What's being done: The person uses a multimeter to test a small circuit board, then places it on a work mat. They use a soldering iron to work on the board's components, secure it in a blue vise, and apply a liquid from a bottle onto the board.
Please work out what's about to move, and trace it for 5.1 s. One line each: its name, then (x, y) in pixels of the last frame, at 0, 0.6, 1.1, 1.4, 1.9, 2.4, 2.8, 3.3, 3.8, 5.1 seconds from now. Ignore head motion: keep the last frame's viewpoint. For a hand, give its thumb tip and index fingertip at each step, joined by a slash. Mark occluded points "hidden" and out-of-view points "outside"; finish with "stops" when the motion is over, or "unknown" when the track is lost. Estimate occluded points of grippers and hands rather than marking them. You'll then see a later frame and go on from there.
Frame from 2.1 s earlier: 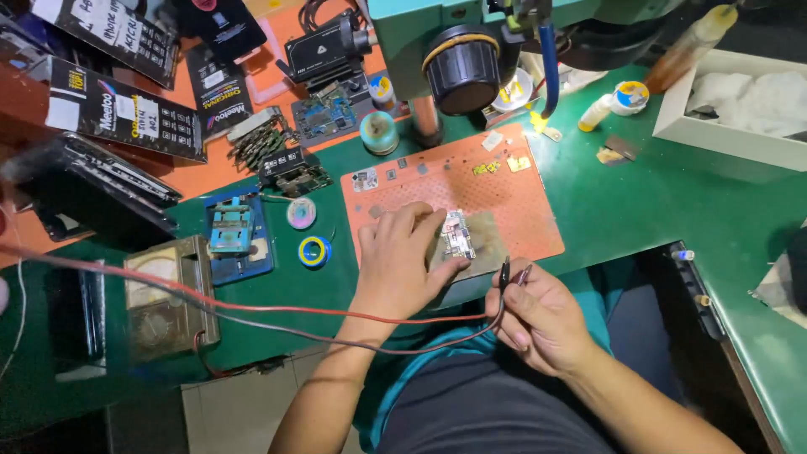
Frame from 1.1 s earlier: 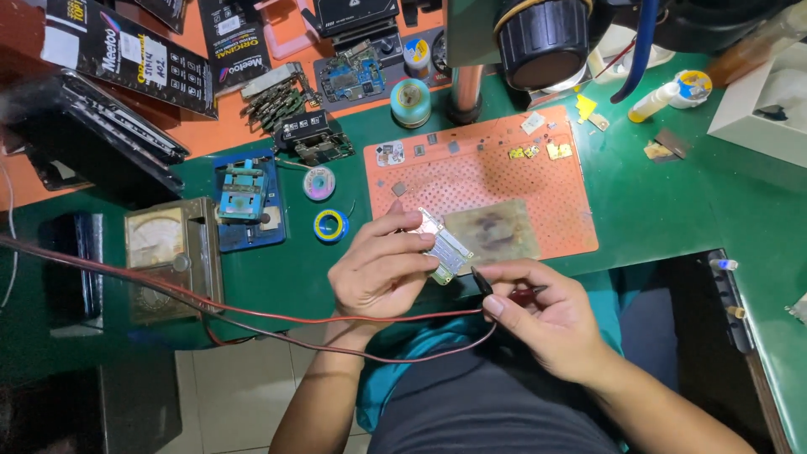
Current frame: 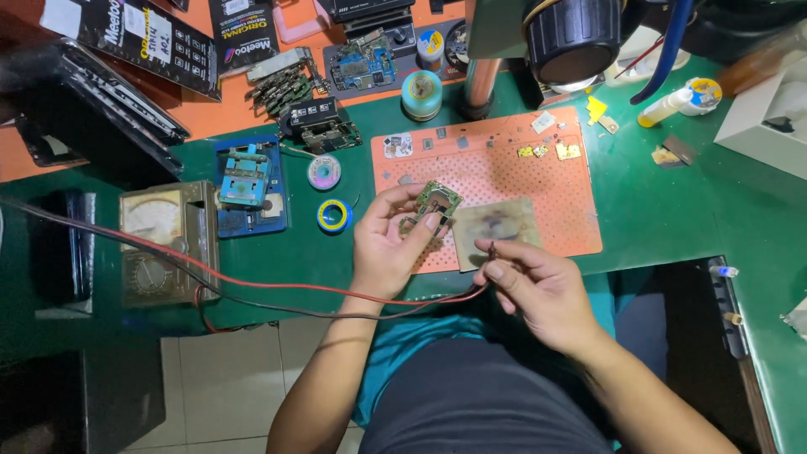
small green circuit board: (431, 209) (435, 217) (440, 223) (440, 224) (436, 224) (440, 230) (461, 244) (485, 270) (477, 246) (467, 197)
black test lead with clip: (489, 261) (460, 263) (458, 265) (457, 264) (458, 268) (456, 279) (439, 297) (438, 286) (460, 210) (530, 164)
red test lead with clip: (487, 277) (456, 254) (451, 255) (450, 255) (445, 264) (451, 270) (454, 285) (469, 297) (461, 276) (449, 234)
left hand: (433, 215)/(419, 186) (431, 225)/(419, 191) (447, 233)/(438, 198) (447, 233)/(439, 200) (440, 232)/(436, 198) (441, 237)/(434, 197) (450, 240)/(446, 208) (430, 253)/(443, 273) (389, 235)/(441, 232) (448, 208)/(459, 192)
right hand: (493, 267)/(484, 247) (462, 257)/(470, 244) (462, 253)/(469, 241) (460, 254)/(467, 243) (485, 255)/(467, 238) (473, 289)/(457, 268) (490, 248)/(479, 258) (506, 278)/(503, 292) (495, 264)/(485, 276) (516, 175)/(506, 159)

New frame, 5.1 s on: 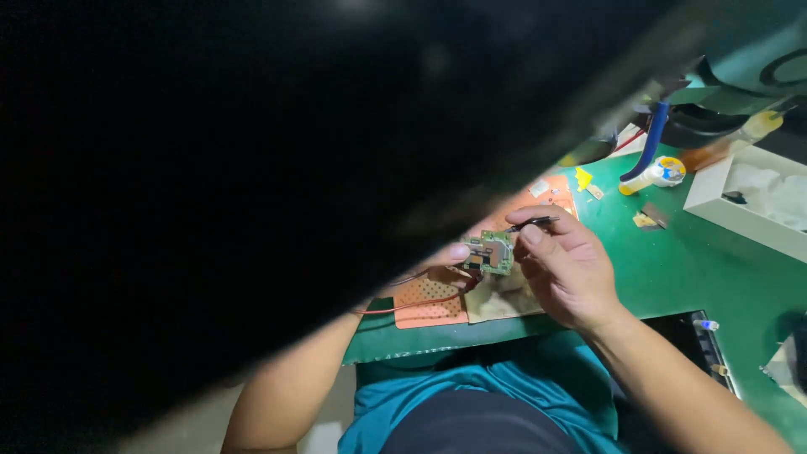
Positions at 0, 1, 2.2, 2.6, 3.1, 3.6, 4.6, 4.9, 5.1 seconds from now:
small green circuit board: (484, 252) (494, 266) (470, 234) (468, 235) (464, 263) (475, 265) (481, 259) (475, 254) (470, 258)
black test lead with clip: (535, 223) (590, 235) (535, 264) (540, 259) (538, 284) (533, 270) (517, 256) (511, 252) (504, 259)
red test lead with clip: (468, 285) (476, 297) (463, 268) (463, 266) (399, 309) (470, 294) (474, 288) (461, 289) (461, 294)
left hand: (468, 262)/(475, 247) (493, 272)/(512, 225) (472, 241)/(473, 225) (479, 239)/(466, 227) (479, 276)/(472, 264) (483, 278)/(471, 256) (492, 273)/(485, 250) (489, 275)/(491, 252) (486, 274)/(484, 265)
right hand: (525, 233)/(514, 219) (583, 246)/(581, 227) (518, 282)/(527, 267) (541, 270)/(538, 235) (529, 291)/(546, 282) (537, 275)/(552, 259) (505, 273)/(513, 259) (513, 268)/(519, 265) (513, 273)/(523, 264)

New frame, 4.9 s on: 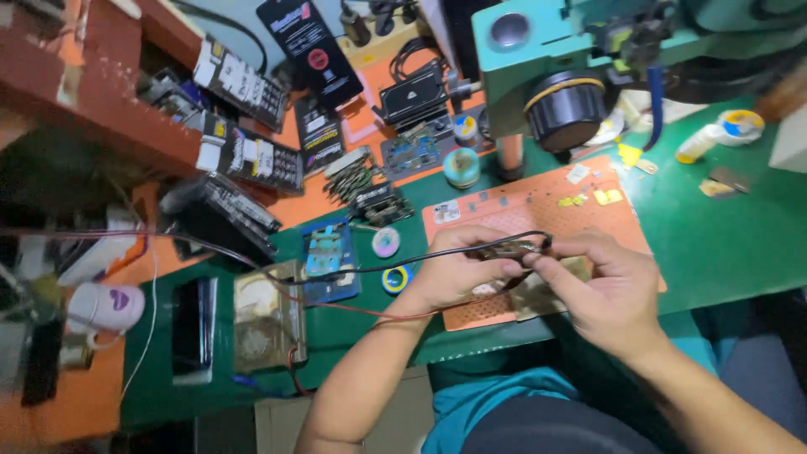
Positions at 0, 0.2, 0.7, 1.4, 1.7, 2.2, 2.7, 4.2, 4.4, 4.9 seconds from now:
small green circuit board: (504, 251) (501, 256) (511, 249) (525, 252) (522, 250) (521, 251) (522, 253) (505, 258) (504, 259) (509, 306)
black test lead with clip: (540, 245) (537, 252) (552, 233) (568, 237) (561, 233) (572, 232) (569, 235) (551, 256) (550, 257) (532, 332)
red test lead with clip: (494, 286) (496, 292) (518, 283) (525, 288) (521, 284) (516, 284) (514, 282) (492, 295) (492, 295) (431, 325)
left hand: (520, 270)/(521, 248) (518, 270)/(517, 261) (521, 272)/(523, 231) (536, 265)/(531, 243) (528, 258)/(524, 238) (526, 258)/(525, 239) (526, 259)/(527, 238) (530, 266)/(524, 245) (527, 273)/(522, 246) (502, 291)/(512, 280)
right hand: (538, 260)/(544, 256) (538, 265)/(547, 255) (546, 249)/(555, 241) (554, 259)/(563, 253) (549, 254)/(553, 248) (565, 236)/(570, 223) (564, 239)/(570, 225) (550, 263)/(553, 247) (551, 264)/(554, 249) (546, 355)/(534, 338)

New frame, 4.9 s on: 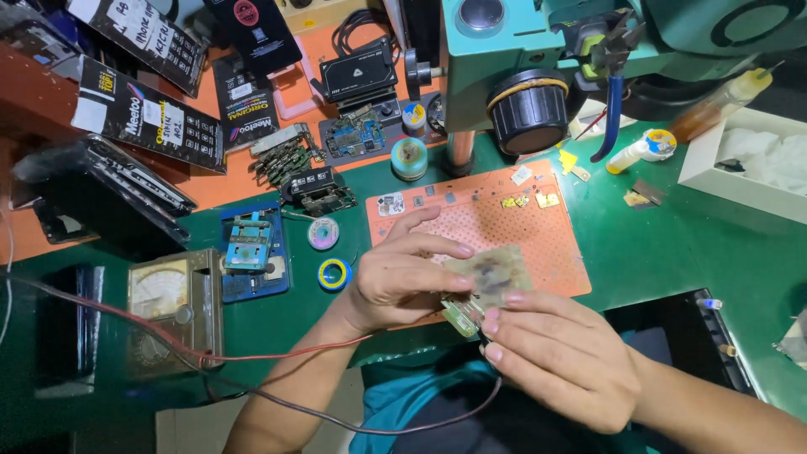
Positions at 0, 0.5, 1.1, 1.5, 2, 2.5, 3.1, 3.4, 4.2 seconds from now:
small green circuit board: (462, 313) (458, 311) (464, 271) (464, 264) (455, 235) (468, 248) (468, 283) (460, 315) (507, 308)
black test lead with clip: (487, 343) (485, 342) (512, 277) (518, 261) (505, 271) (502, 287) hidden hidden hidden
red test lead with clip: (376, 334) (375, 335) (441, 309) (454, 298) (459, 275) (472, 279) hidden hidden hidden
left hand: (454, 297)/(466, 285) (459, 292)/(470, 271) (473, 285)/(464, 201) (473, 279)/(465, 195) (459, 245)/(449, 183) (470, 256)/(467, 200) (479, 282)/(471, 283) (440, 324)/(466, 330) outside
right hand: (499, 367)/(489, 351) (500, 369)/(489, 351) (510, 289)/(516, 270) (514, 268)/(524, 255) (497, 278)/(489, 259) (473, 292)/(470, 284) outside (467, 450)/(445, 430) (527, 323)/(527, 313)

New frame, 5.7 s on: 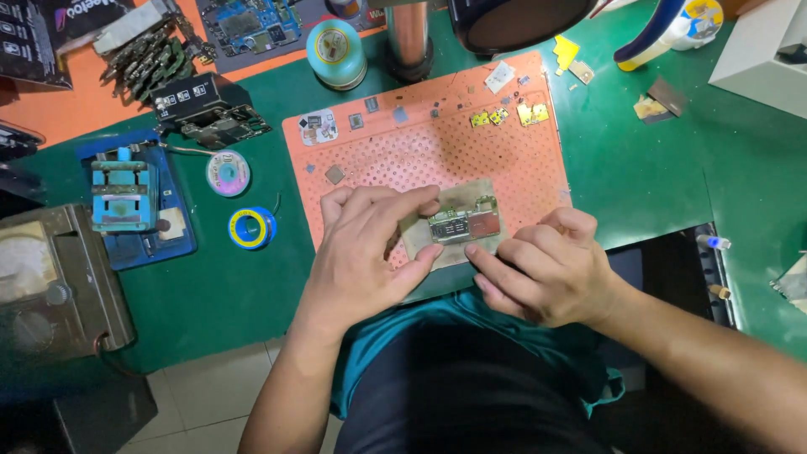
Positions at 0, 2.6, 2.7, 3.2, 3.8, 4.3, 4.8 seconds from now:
small green circuit board: (463, 222) (421, 247) (411, 239) (427, 230) (436, 220) (434, 220) (427, 222)
soldering iron with green grip: hidden hidden (760, 372) (550, 316) (539, 297) (543, 300) (598, 279)
left hand: (439, 247)/(435, 188) (431, 224)/(428, 192) (428, 255)/(408, 198) (413, 257)/(423, 204) (419, 245)/(426, 199) (423, 247)/(421, 192) (418, 247)/(417, 193)
right hand: (481, 279)/(472, 255) outside (698, 342)/(695, 310) (503, 302)/(497, 282) (503, 286)/(494, 271) (506, 292)/(499, 273) (558, 269)/(553, 243)

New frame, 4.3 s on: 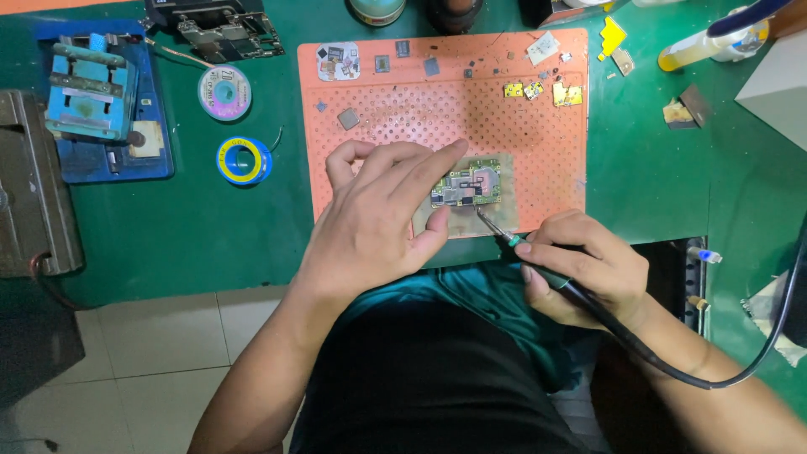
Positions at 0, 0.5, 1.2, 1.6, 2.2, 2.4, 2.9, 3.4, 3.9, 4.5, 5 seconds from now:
soldering iron with green grip: (564, 282) (618, 270) (690, 254) (675, 248) (663, 262) (636, 270) (612, 289) (568, 280) (564, 275) (571, 276) (643, 281)
right hand: (526, 270)/(522, 250) (579, 255)/(576, 229) (656, 223)/(634, 211) (648, 218)/(629, 201) (625, 228)/(615, 207) (599, 239)/(599, 223) (560, 273)/(563, 254) (524, 259)/(532, 240) (522, 257)/(528, 237) (528, 254)/(533, 238) (588, 248)/(595, 231)

